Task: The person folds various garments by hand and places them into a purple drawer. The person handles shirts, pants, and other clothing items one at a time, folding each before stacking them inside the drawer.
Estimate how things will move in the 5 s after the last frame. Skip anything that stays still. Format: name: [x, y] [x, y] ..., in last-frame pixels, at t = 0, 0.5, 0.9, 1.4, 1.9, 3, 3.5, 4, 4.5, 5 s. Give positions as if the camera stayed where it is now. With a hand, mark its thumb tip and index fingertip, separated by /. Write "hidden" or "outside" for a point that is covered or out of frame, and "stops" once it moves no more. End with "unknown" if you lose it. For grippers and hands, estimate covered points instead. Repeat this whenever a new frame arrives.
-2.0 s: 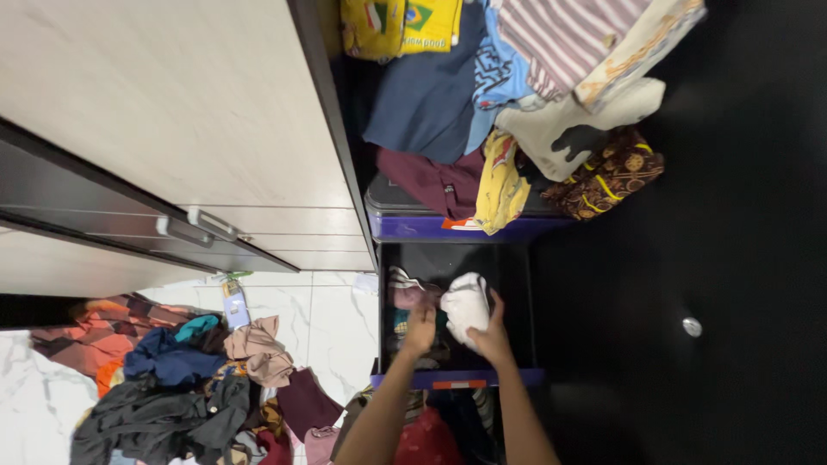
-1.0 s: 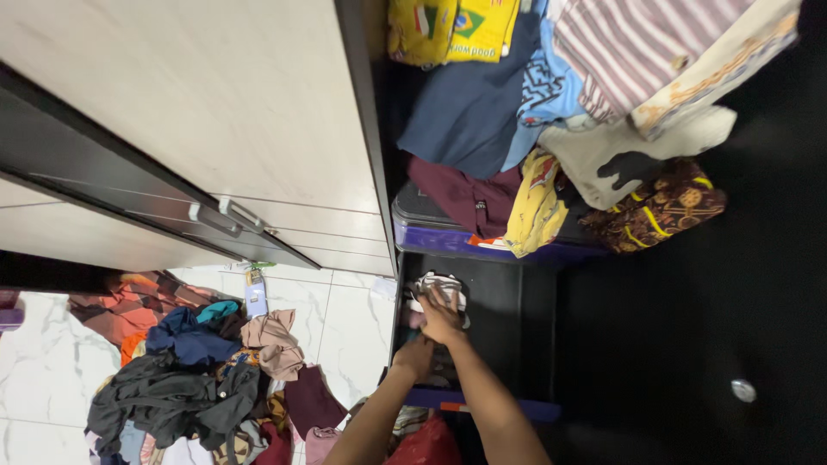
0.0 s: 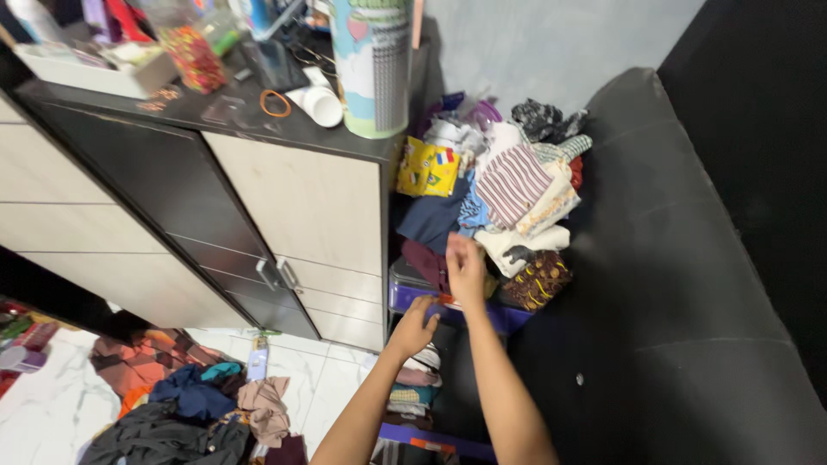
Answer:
yellow flag-print garment: [428, 168] [422, 178] [447, 185] [428, 303] [429, 319] [471, 382] [422, 340] [412, 349] [424, 348] [424, 348]
left hand: [437, 316]/[436, 298] [388, 311]/[388, 298] [400, 288]/[420, 281] [400, 306]/[432, 287] [425, 328]/[437, 316] [433, 392]/[420, 384] [437, 390]/[422, 369] [423, 387]/[417, 365] [425, 395]/[415, 371] [424, 351]/[410, 329]
right hand: [451, 250]/[454, 239] [436, 186]/[447, 184] [472, 204]/[475, 205] [435, 361]/[431, 350] [430, 371]/[438, 345] [470, 385]/[474, 371] [435, 348]/[430, 333] [423, 361]/[418, 348] [422, 361]/[413, 349] [428, 300]/[426, 297]

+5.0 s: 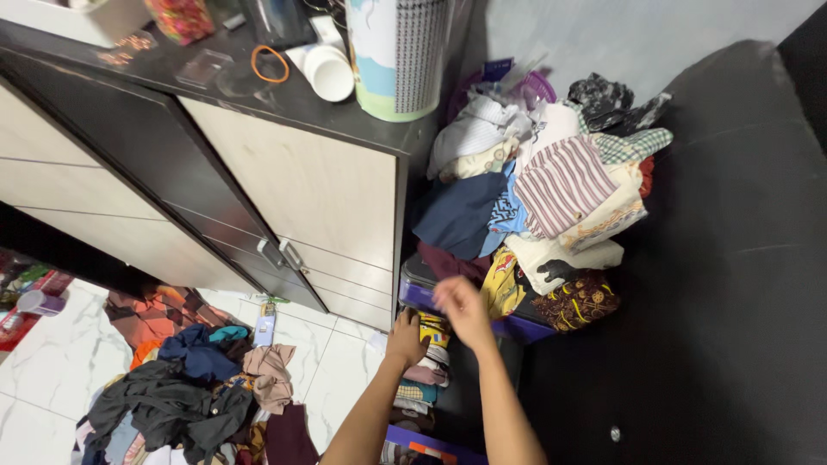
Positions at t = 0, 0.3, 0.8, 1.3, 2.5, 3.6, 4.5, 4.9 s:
navy blue garment: [460, 214] [453, 205] [524, 197] [457, 309] [465, 386] [444, 408] [424, 375] [403, 396]
left hand: [428, 340]/[416, 313] [427, 317]/[413, 294] [430, 302]/[427, 287] [431, 297]/[432, 276] [438, 369]/[443, 348] [421, 387]/[424, 344] [422, 362]/[433, 346] [413, 366]/[418, 361]
right hand: [440, 294]/[438, 290] [442, 247]/[447, 206] [543, 206]/[527, 188] [494, 329]/[489, 304] [504, 369]/[499, 352] [483, 395]/[516, 365] [431, 370]/[448, 361] [420, 374]/[433, 369]

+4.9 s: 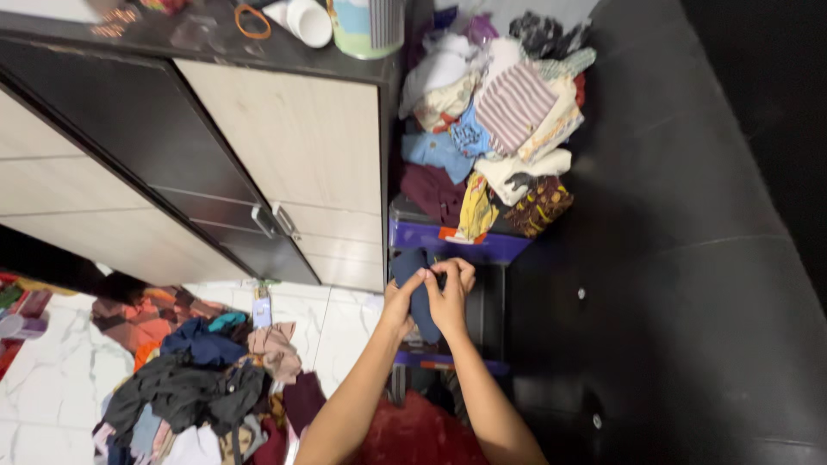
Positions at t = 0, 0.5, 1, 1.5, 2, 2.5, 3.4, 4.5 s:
navy blue garment: [416, 291] [419, 317] [443, 266] [411, 268] [418, 268] stops
white pinstriped garment: [434, 70] [434, 70] [434, 70] [434, 70] [434, 70] [434, 70] [425, 85] [416, 187]
left hand: [420, 271]/[423, 270] [416, 308]/[417, 308] [430, 303]/[426, 279] [425, 293]/[417, 275] [418, 307]/[412, 291] [410, 305]/[405, 285] [399, 224]/[391, 205] [365, 174]/[403, 165]
right hand: [427, 278]/[437, 272] [417, 327]/[419, 311] [453, 285]/[453, 269] [420, 275]/[411, 264] [419, 287]/[409, 269] [408, 284]/[404, 271] [436, 84]/[444, 33] [450, 246]/[449, 228]

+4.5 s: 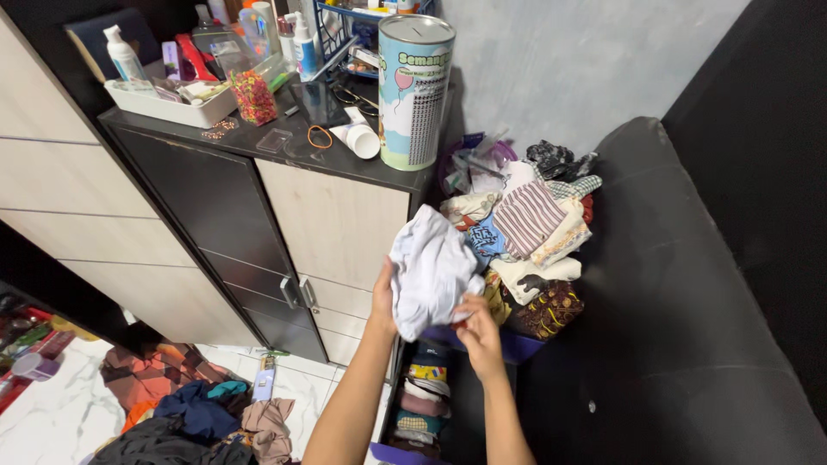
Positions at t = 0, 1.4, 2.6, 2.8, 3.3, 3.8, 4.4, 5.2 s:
white pinstriped garment: [432, 273] [454, 334] [415, 405] [427, 367] [410, 380] [417, 390] [440, 420] [456, 360]
left hand: [387, 256]/[422, 251] [431, 345]/[428, 318] [405, 364]/[400, 350] [406, 363]/[409, 349] [416, 378]/[420, 361] [427, 385]/[415, 359] [435, 401]/[425, 400] [440, 382]/[433, 360]
right hand: [459, 333]/[459, 315] [442, 341]/[438, 317] [418, 392]/[435, 347] [417, 372]/[441, 338] [430, 367]/[431, 351] [454, 382]/[429, 374] [438, 422]/[457, 391] [451, 357]/[459, 346]

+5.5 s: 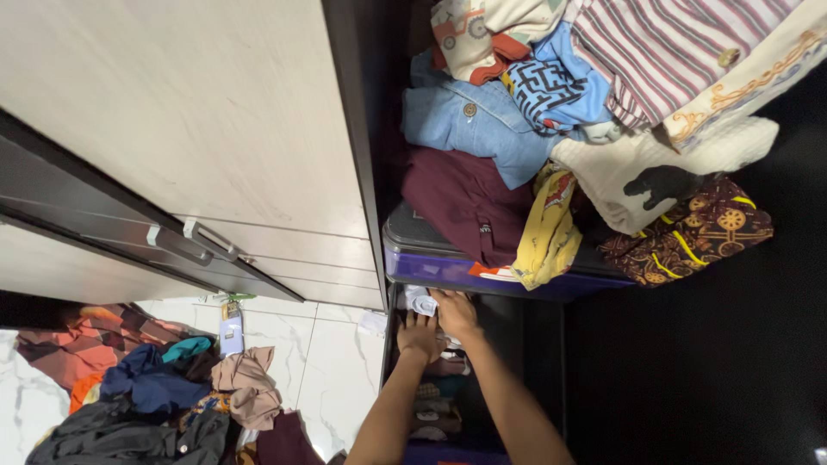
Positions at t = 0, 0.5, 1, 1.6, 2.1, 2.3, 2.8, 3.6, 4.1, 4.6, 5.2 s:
white pinstriped garment: [421, 301] [426, 307] [441, 307] stops
cream printed garment with orange trim: [491, 32] [491, 32] [491, 32] [466, 43] outside [495, 138] [486, 319] [482, 401] [481, 344] hidden hidden
left hand: [449, 343]/[433, 310] [427, 379]/[425, 342] [421, 335]/[415, 307] [433, 285]/[409, 242] [437, 277]/[420, 240] [398, 221]/[453, 196] [503, 416]/[467, 347] [468, 405]/[447, 380] [443, 381]/[424, 348] [449, 319]/[437, 288] [444, 330]/[433, 292]
right hand: [443, 308]/[430, 288] [426, 319]/[421, 289] [425, 329]/[410, 305] [501, 33]/outside [568, 4]/outside [534, 186]/[544, 146] [540, 379]/[564, 313] [481, 410]/[491, 386] [493, 354]/[502, 334] [462, 296]/[464, 287] [417, 281]/[421, 270]

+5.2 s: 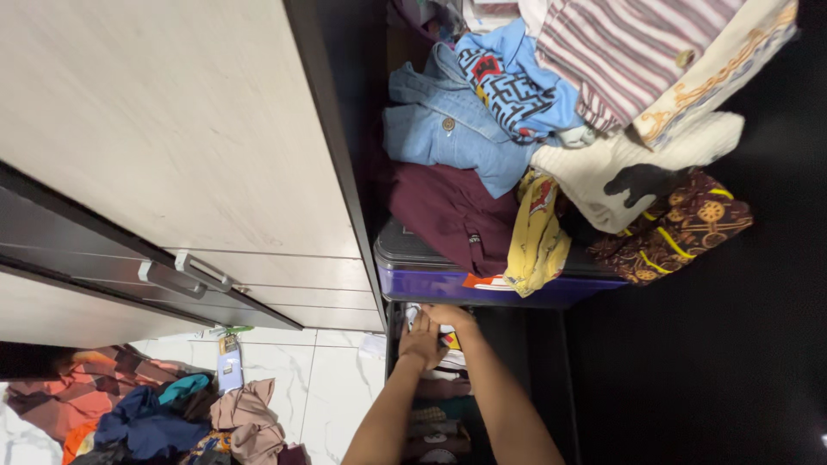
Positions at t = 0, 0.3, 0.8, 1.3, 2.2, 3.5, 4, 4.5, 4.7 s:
mauve and white striped garment: [633, 52] [633, 52] [633, 52] [615, 29] [525, 233] [497, 347] [490, 307] hidden hidden
left hand: [448, 350]/[434, 311] [437, 367]/[428, 324] [446, 354]/[430, 304] [473, 290]/[454, 252] [520, 245]/[503, 230] [449, 336]/[433, 303] [454, 332]/[434, 293] [450, 342]/[434, 302] [446, 347]/[435, 308]
right hand: [417, 299]/[421, 287] [427, 317]/[431, 304] [445, 314]/[436, 306] [645, 57]/[749, 27] [584, 262]/[563, 223] [504, 358]/[507, 348] [487, 311]/[503, 298] [428, 285]/[429, 275] [426, 287]/[428, 278]

